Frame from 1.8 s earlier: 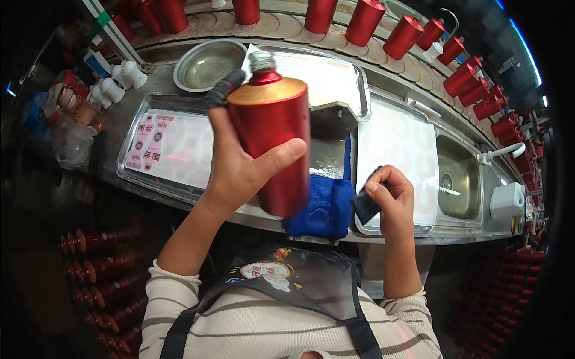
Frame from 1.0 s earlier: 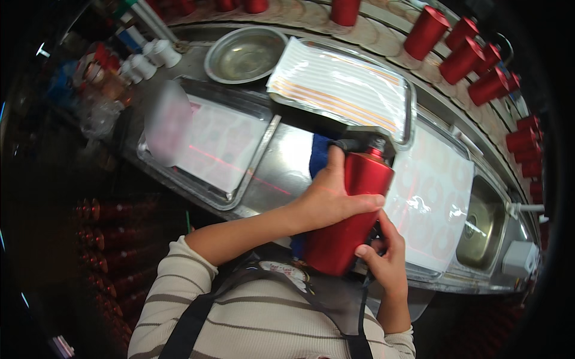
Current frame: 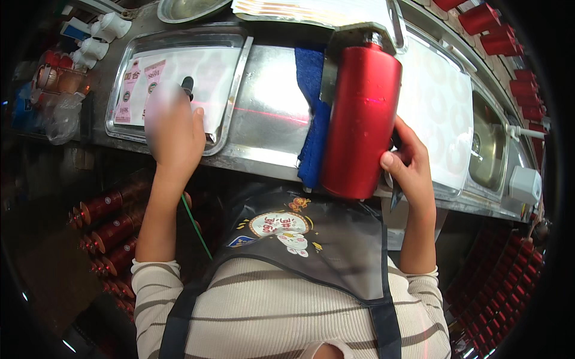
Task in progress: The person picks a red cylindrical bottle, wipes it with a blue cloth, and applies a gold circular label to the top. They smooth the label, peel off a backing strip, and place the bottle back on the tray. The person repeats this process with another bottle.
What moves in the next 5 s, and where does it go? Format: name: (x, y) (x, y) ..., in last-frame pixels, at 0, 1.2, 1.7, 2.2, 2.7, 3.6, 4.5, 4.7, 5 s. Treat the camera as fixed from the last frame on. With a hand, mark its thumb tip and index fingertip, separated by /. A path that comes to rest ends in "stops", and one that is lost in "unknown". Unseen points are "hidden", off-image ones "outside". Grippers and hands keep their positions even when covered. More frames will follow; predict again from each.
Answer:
dark blue scraper card: (396, 192) (393, 199) (393, 198) hidden hidden (391, 179) hidden hidden hidden
printed label decal with gold lettering: (153, 87) (168, 94) (186, 67) (209, 88) (341, 226) (368, 128) stops
left hand: (192, 108)/(183, 97) (172, 105)/(154, 103) (201, 68)/(188, 54) (184, 51)/(179, 46) (306, 203)/(312, 111) (383, 66)/(378, 56) (351, 176)/(363, 89) (351, 175)/(357, 84) (355, 187)/(361, 96)
right hand: (377, 156)/(384, 111) (380, 157)/(383, 124) (379, 161)/(380, 125) (357, 203)/(390, 127) (363, 181)/(386, 116) (353, 172)/(371, 115) (361, 182)/(378, 108) (360, 181)/(377, 107) (356, 179)/(373, 105)

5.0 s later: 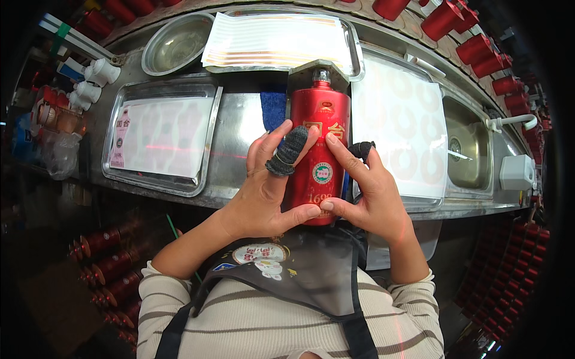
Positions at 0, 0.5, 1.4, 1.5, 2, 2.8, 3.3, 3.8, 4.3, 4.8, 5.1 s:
left hand: (320, 215)/(313, 134) (317, 214)/(313, 129) (316, 218)/(314, 134) (317, 216)/(313, 132) (317, 208)/(310, 127) (308, 199)/(295, 121) (308, 203)/(296, 120) (310, 207)/(299, 126) (312, 212)/(303, 133) (311, 207)/(296, 124) (310, 199)/(303, 125)
right hand: (322, 207)/(327, 139) (325, 202)/(332, 134) (323, 193)/(327, 134) (325, 191)/(328, 133) (326, 178)/(334, 118) (329, 197)/(337, 136) (330, 196)/(338, 129) (328, 204)/(337, 135) (327, 208)/(329, 143) (329, 192)/(335, 127) (326, 187)/(332, 123)

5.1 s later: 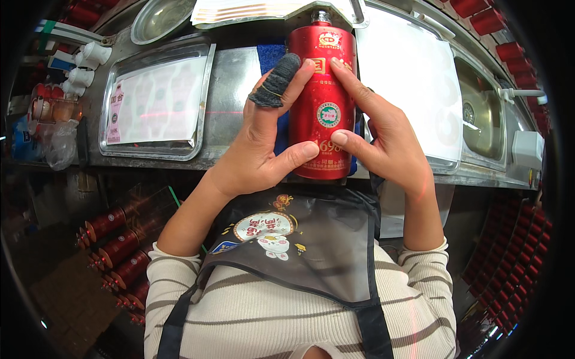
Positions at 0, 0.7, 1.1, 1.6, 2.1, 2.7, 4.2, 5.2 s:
dark blue scraper card: hidden (405, 120) (336, 99) (348, 70) (315, 206) (373, 162) (383, 76) (308, 201)
left hand: (318, 152)/(304, 68) (312, 172)/(269, 73) (316, 183)/(283, 87) (317, 179)/(281, 84) (284, 157)/(258, 96) (336, 192)/(333, 162) (296, 82)/(290, 83) (275, 166)/(281, 142)
right hand: (335, 139)/(337, 69) (409, 85)/(397, 67) (328, 94)/(323, 72) (345, 69)/(346, 50) (327, 213)/(321, 211) (371, 150)/(383, 148) (378, 57)/(389, 59) (313, 217)/(300, 211)

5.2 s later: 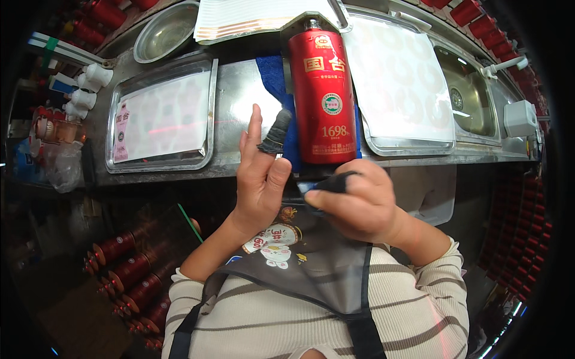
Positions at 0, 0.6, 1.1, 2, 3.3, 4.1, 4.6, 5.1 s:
dark blue scraper card: (322, 188) (375, 159) (358, 131) (381, 103) hidden hidden hidden hidden
left hand: (286, 160)/(289, 141) (303, 165)/(295, 155) (310, 140)/(301, 114) (206, 31)/(183, 38) (299, 163)/(283, 127) (296, 154)/(283, 129) stops
right hand: (328, 205)/(316, 196) (373, 147)/(380, 149) (349, 122)/(362, 118) (386, 93)/(385, 85) (369, 164)/(378, 169) (353, 153)/(359, 158) stops

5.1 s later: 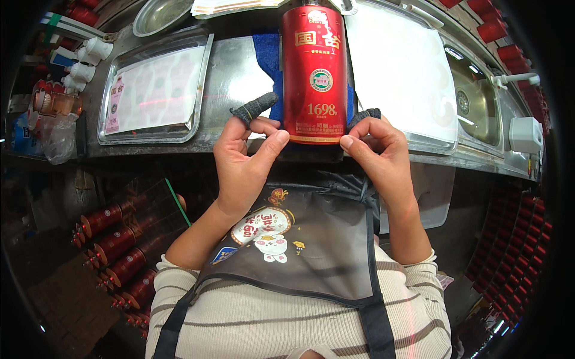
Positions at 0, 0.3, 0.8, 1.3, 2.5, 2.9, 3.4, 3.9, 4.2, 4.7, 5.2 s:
thin gold strip: (315, 139) (315, 139) (321, 139) (323, 141) (321, 143) (323, 142) (324, 143) (326, 144) (330, 144) (328, 144) (336, 141)
left hand: (283, 133)/(273, 106) (284, 134)/(273, 102) (291, 129)/(277, 91) (309, 134)/(283, 91) (305, 136)/(282, 98) (301, 137)/(282, 100) (303, 137)/(283, 100) (307, 137)/(283, 98) (309, 138)/(283, 99) (285, 128)/(281, 99) (307, 132)/(295, 108)
right hand: (344, 140)/(350, 145) (343, 138)/(350, 145) (362, 126)/(351, 136) (338, 137)/(349, 137) (332, 136)/(349, 138) (346, 132)/(352, 137) (340, 136)/(350, 139) (341, 134)/(349, 136) (348, 131)/(356, 134) (347, 136)/(359, 137) (353, 129)/(362, 131)

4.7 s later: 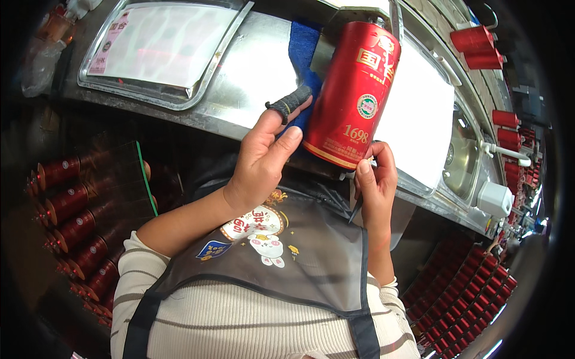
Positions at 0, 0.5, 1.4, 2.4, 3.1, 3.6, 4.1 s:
dark blue scraper card: (357, 206) (360, 207) (363, 206) (356, 202) (376, 221) (372, 217) hidden
printed label decal with gold lettering: (369, 98) (369, 98) (369, 98) (369, 98) (335, 83) (340, 85) (350, 68)
thin gold strip: (333, 159) (346, 161) (347, 157) (333, 149) (325, 153) (335, 156) (341, 158)
left hand: (302, 132)/(303, 99) (327, 146)/(315, 113) (314, 189)/(309, 167) (325, 186)/(338, 158) (293, 173)/(296, 141) (292, 167)/(317, 144) (328, 157)/(351, 128)
right hand: (357, 159)/(363, 161) (365, 155)/(368, 157) (369, 152)/(371, 157) (357, 150)/(358, 154) (369, 172)/(371, 178) (367, 166)/(369, 173) (356, 165)/(356, 166)

